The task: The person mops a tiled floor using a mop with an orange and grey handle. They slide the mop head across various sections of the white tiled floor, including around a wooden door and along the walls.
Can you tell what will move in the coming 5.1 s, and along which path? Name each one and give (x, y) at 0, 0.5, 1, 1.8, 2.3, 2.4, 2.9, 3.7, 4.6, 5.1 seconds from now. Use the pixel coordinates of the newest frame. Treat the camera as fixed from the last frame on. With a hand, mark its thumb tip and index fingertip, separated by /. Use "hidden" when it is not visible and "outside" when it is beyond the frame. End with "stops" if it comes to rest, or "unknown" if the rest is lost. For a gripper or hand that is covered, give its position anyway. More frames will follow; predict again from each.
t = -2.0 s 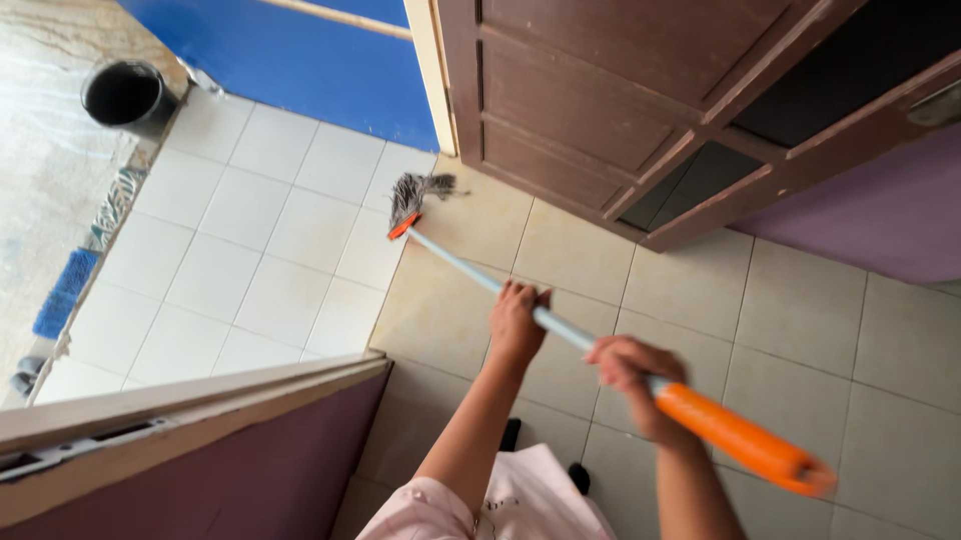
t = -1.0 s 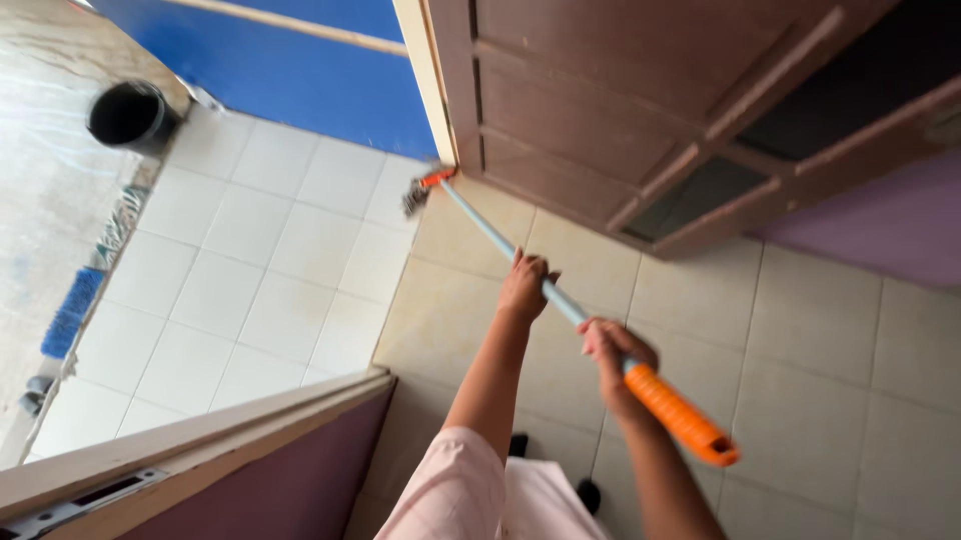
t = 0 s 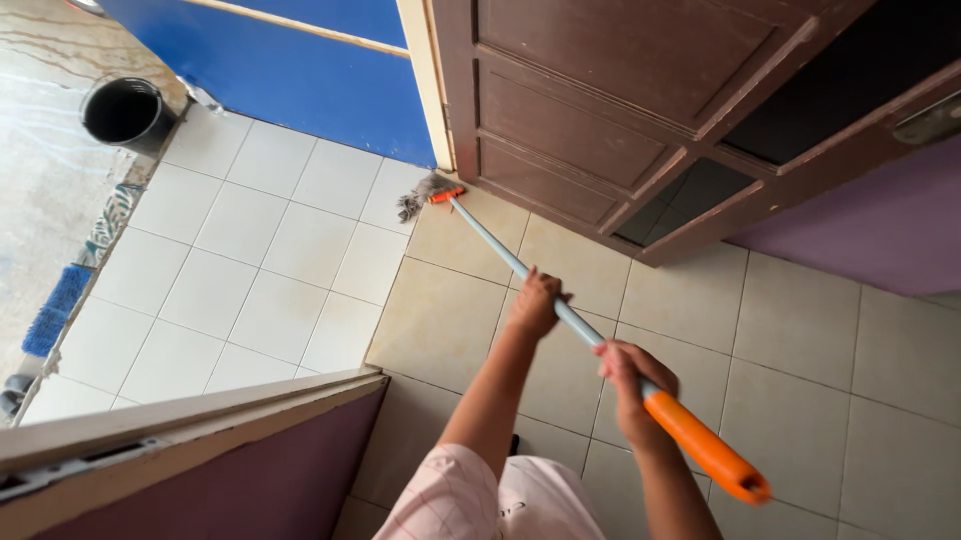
string mop with orange and grey handle: (518, 267) (666, 380) (731, 510) (509, 496) outside outside outside outside outside (486, 504)
left hand: (571, 294)/(558, 297) (707, 413)/(692, 410) outside (566, 499)/(550, 503) outside outside outside outside outside (538, 482)/(521, 485)
right hand: (616, 347)/(603, 357) (823, 539)/outside outside outside outside outside outside outside outside outside

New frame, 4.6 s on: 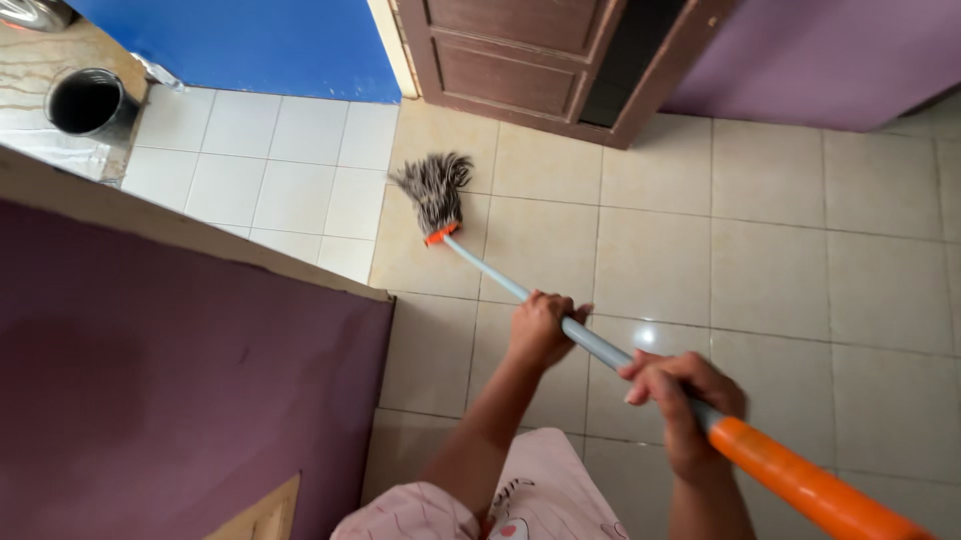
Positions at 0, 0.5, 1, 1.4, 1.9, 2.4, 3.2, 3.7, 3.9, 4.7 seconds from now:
string mop with orange and grey handle: (518, 291) (475, 247) (487, 227) (555, 360) (545, 356) (515, 347) (503, 284) (534, 331) (556, 375) (504, 373)
left hand: (588, 310)/(565, 326) (526, 263)/(512, 270) (546, 252)/(522, 248) (612, 351)/(596, 365) (594, 335)/(581, 346) (555, 320)/(543, 331) (552, 292)/(539, 295) (595, 336)/(570, 345) (619, 376)/(592, 383) (554, 380)/(530, 378)
right hand: (662, 373)/(650, 385) (593, 340)/(600, 354) (610, 288)/(604, 308) (773, 457)/(772, 483) (740, 414)/(739, 437) (673, 392)/(682, 412) (632, 385)/(635, 404) (701, 417)/(709, 445) (742, 522)/(753, 531) (580, 498)/(580, 484)

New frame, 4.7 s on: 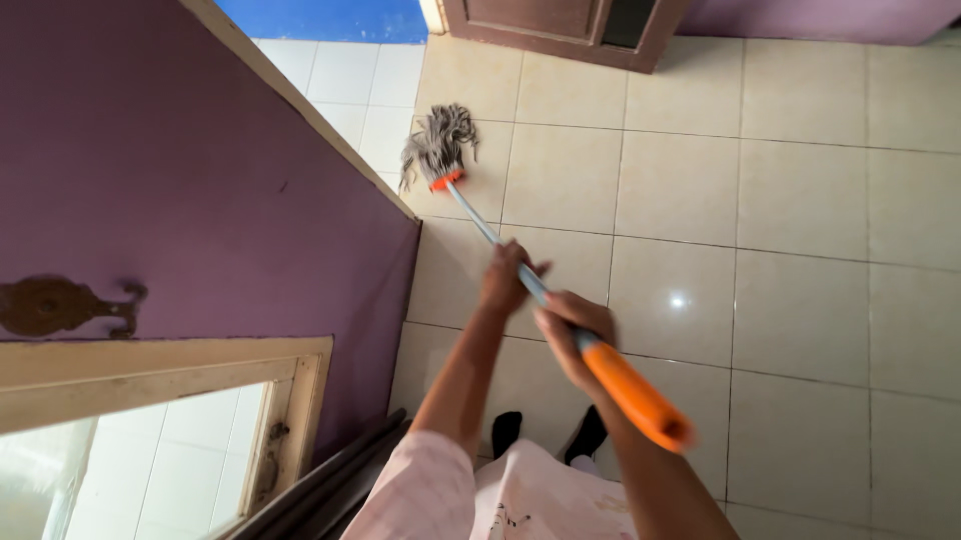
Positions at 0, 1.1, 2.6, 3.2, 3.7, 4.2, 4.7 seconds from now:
string mop with orange and grey handle: (491, 235) (589, 173) (623, 138) (630, 83) (696, 180) (725, 201) (715, 91)
left hand: (546, 265)/(524, 264) (598, 230)/(593, 198) (681, 204)/(664, 206) (647, 145)/(637, 140) (735, 236)/(709, 241) (745, 243)/(723, 249) (728, 147)/(714, 148)
right hand: (546, 316)/(547, 303) (621, 232)/(632, 242) (706, 200)/(702, 194) (637, 133)/(643, 144) (779, 251)/(794, 273) (785, 283)/(793, 299) (770, 150)/(782, 164)

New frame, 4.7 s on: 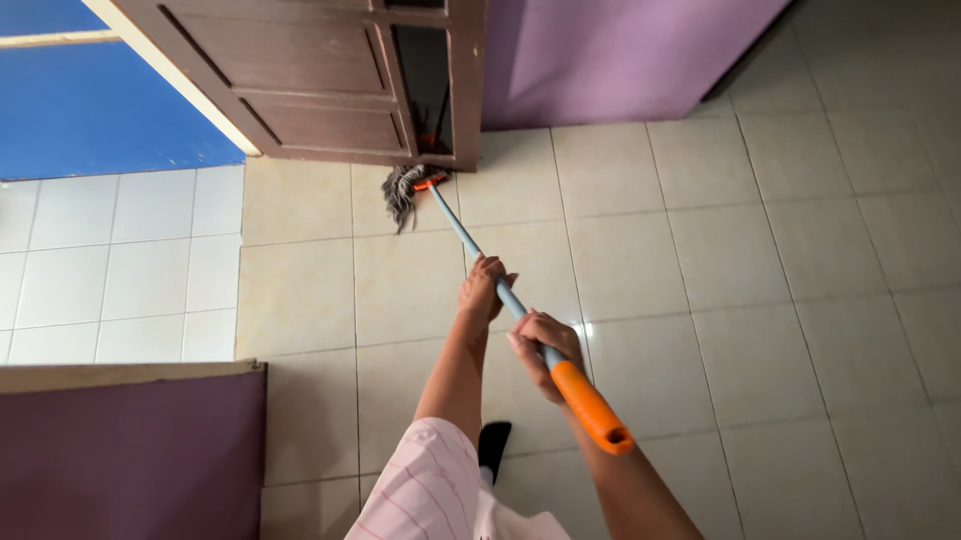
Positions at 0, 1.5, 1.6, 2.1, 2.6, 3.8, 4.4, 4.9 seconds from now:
string mop with orange and grey handle: (471, 247) (500, 355) (477, 360) (372, 387) (482, 474) (343, 461) outside (270, 532)
left hand: (515, 275)/(504, 277) (541, 324)/(541, 346) (517, 326)/(517, 344) (425, 346)/(417, 362) (542, 403)/(540, 426) (404, 395)/(399, 412) (427, 466)/(435, 486) (329, 446)/(330, 462)
right hand: (515, 331)/(529, 344) (645, 371)/(668, 368) (613, 374)/(635, 373) (472, 412)/(487, 412) (634, 502)/(657, 495) (436, 482)/(459, 475) outside (350, 539)/(373, 536)

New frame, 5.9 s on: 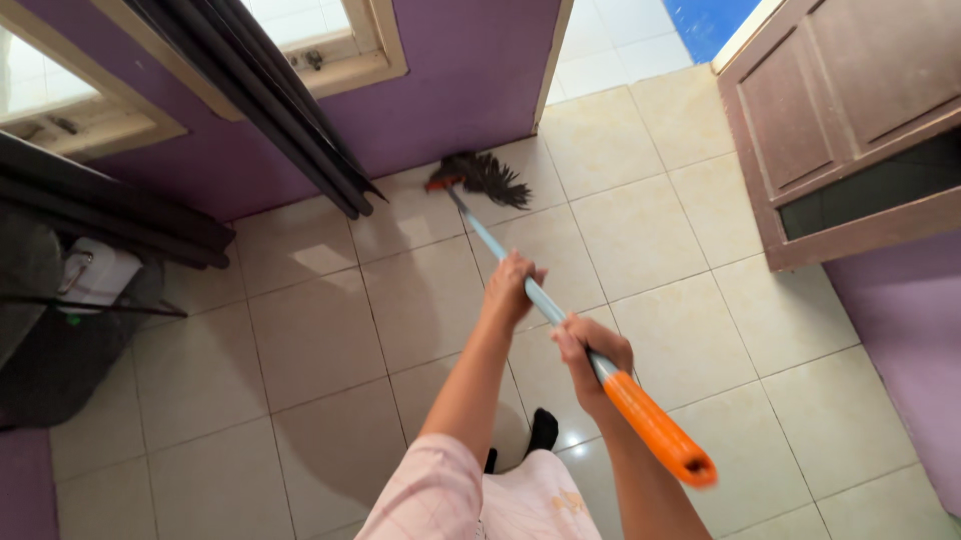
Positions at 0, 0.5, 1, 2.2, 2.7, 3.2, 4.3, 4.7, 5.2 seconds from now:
string mop with orange and grey handle: (499, 251) (538, 281) (451, 270) (582, 238) (573, 249) (418, 291) (583, 355) (662, 432) (521, 427)
left hand: (543, 271)/(529, 279) (599, 297)/(582, 310) (500, 275)/(491, 289) (618, 264)/(605, 269) (603, 278)/(589, 286) (468, 303)/(458, 311) (617, 380)/(601, 384) (689, 464)/(669, 461) (560, 439)/(542, 441)
right hand: (564, 329)/(568, 349) (661, 365)/(661, 382) (522, 344)/(541, 360) (682, 323)/(682, 346) (625, 353)/(631, 370) (471, 397)/(489, 412) (671, 516)/(662, 538) outside outside

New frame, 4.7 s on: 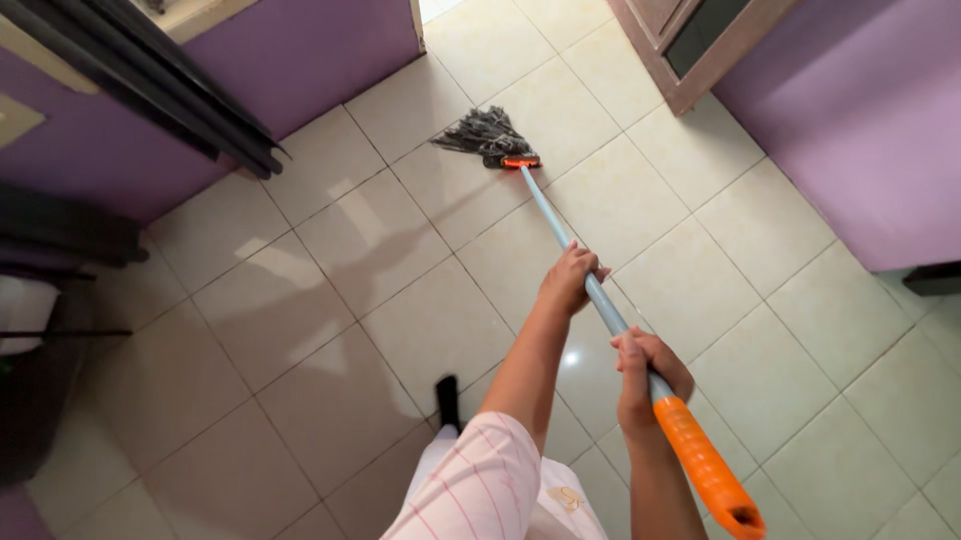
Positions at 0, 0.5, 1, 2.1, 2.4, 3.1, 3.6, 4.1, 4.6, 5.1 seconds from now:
string mop with orange and grey handle: (562, 237) (433, 269) (260, 362) (527, 303) (643, 330) (568, 352) (343, 380) (270, 409) (453, 377) (649, 416)
left hand: (606, 270)/(590, 275) (489, 287)/(475, 294) (342, 342)/(335, 352) (562, 326)/(550, 330) (659, 365)/(643, 367) (590, 377)/(569, 382) (406, 379)/(395, 386) (354, 392)/(344, 402) (502, 386)/(491, 391) (665, 440)/(650, 440)
right hand: (633, 339)/(622, 352) (473, 389)/(485, 401) (333, 445)/(359, 463) (615, 439)/(607, 461) (716, 485)/(701, 500) (575, 504)/(574, 516) outside (333, 539)/outside (538, 539)/outside outside

